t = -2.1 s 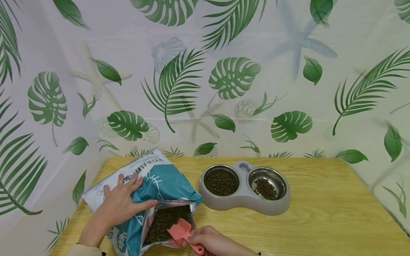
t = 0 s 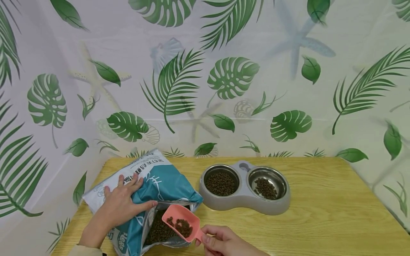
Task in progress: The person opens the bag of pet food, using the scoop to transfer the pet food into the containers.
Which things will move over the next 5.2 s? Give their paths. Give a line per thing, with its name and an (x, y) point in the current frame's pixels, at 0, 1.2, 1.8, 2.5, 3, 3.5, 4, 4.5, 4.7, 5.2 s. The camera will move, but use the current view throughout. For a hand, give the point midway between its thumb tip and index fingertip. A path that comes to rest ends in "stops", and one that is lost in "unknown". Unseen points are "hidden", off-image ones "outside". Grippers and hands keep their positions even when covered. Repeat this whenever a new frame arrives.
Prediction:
pink plastic scoop: (188, 227) (271, 188) (281, 184) (250, 198) (204, 228) (188, 237) (184, 233) (183, 231) (184, 231) (189, 229)
right hand: (206, 231) (277, 190) (285, 189) (261, 202) (221, 230) (201, 234) (196, 229) (196, 230) (199, 230) (206, 231)

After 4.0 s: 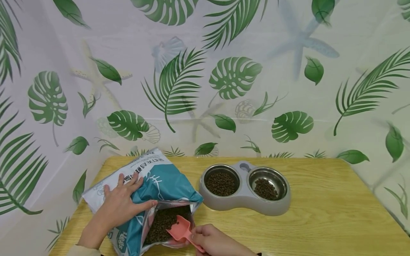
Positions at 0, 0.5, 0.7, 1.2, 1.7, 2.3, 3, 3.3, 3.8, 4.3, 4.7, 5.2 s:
pink plastic scoop: (184, 233) (183, 231) (184, 231) (189, 229) (189, 229) (224, 199) (274, 187) (277, 188) (277, 186) (281, 185) (265, 185) (217, 221)
right hand: (196, 229) (196, 230) (199, 230) (206, 231) (208, 231) (238, 204) (283, 190) (284, 191) (283, 191) (287, 186) (275, 189) (237, 222)

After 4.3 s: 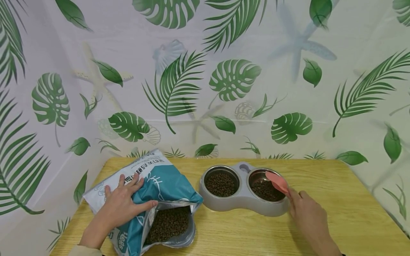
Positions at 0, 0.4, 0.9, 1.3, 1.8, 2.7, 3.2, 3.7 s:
pink plastic scoop: (281, 186) (264, 185) (217, 221) (193, 240) (181, 240) (179, 234) (187, 231) (187, 231)
right hand: (287, 187) (274, 190) (237, 223) (208, 238) (193, 234) (193, 233) (201, 230) (205, 231)

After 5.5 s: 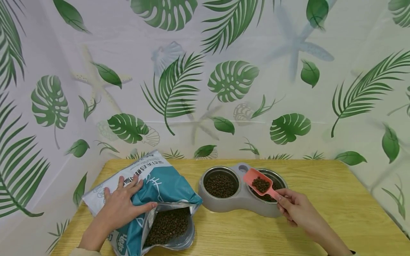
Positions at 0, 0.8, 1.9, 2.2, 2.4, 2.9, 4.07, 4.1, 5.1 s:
pink plastic scoop: (263, 186) (274, 188) (257, 184) (226, 213) (207, 229) (185, 225) (182, 233) stops
right hand: (273, 189) (281, 188) (269, 189) (244, 211) (223, 226) (199, 236) (201, 231) stops

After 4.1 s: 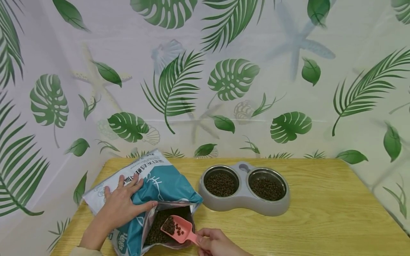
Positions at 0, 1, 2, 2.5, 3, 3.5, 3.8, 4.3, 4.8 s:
pink plastic scoop: (183, 232) (181, 232) (205, 205) (246, 183) (278, 184) (274, 186) (281, 184) (281, 180) (249, 187)
right hand: (202, 230) (200, 231) (222, 206) (259, 187) (286, 184) (279, 187) (286, 188) (286, 186) (263, 192)

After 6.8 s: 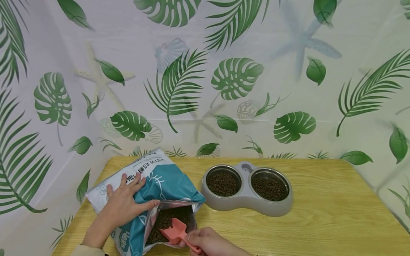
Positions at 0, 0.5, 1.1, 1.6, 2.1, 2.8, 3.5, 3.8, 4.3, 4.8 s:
pink plastic scoop: (179, 234) (181, 229) (187, 229) (189, 221) (238, 192) (285, 184) (285, 183) (266, 186) (217, 215) (190, 236)
right hand: (192, 233) (197, 231) (205, 232) (208, 225) (250, 197) (291, 189) (293, 188) (277, 192) (236, 220) (208, 236)

